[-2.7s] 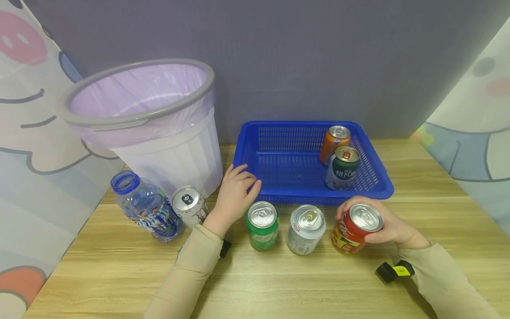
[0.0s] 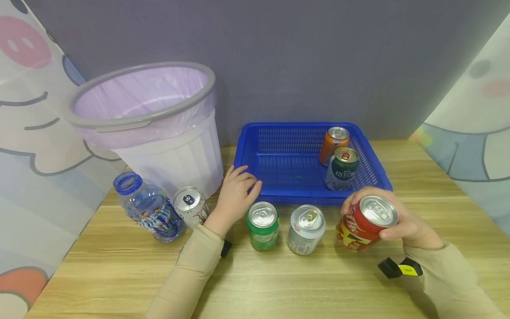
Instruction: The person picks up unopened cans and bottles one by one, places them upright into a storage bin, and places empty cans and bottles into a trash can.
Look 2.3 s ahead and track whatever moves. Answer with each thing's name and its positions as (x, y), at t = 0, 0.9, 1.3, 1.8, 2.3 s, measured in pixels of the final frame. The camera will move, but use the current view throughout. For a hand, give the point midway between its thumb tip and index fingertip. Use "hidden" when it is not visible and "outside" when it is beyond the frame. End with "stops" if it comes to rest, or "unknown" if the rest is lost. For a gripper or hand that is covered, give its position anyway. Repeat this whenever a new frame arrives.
red soda can: (366, 224) (359, 213) (362, 209) (360, 199) hidden
right hand: (368, 220) (362, 207) (363, 204) (362, 189) unknown

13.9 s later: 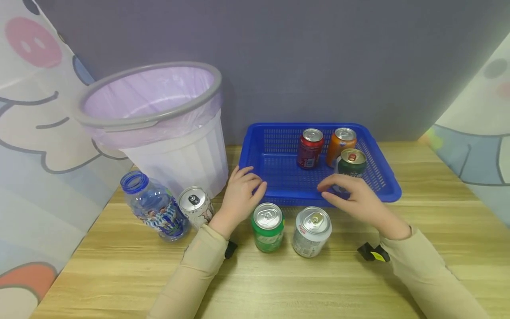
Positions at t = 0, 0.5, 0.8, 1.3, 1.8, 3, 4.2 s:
right hand: (325, 195) (320, 208) (322, 212) (318, 225) (309, 230) (303, 231) (304, 231)

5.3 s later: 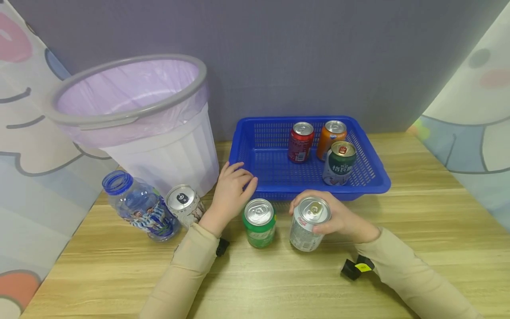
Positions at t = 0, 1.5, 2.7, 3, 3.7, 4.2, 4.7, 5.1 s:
silver Diet Coke can: (309, 225) (310, 212) (312, 190) (313, 182) (319, 170) (322, 164) (323, 160) (320, 160)
right hand: (303, 222) (306, 206) (313, 176) (315, 169) (324, 151) (330, 142) (332, 136) (327, 138)

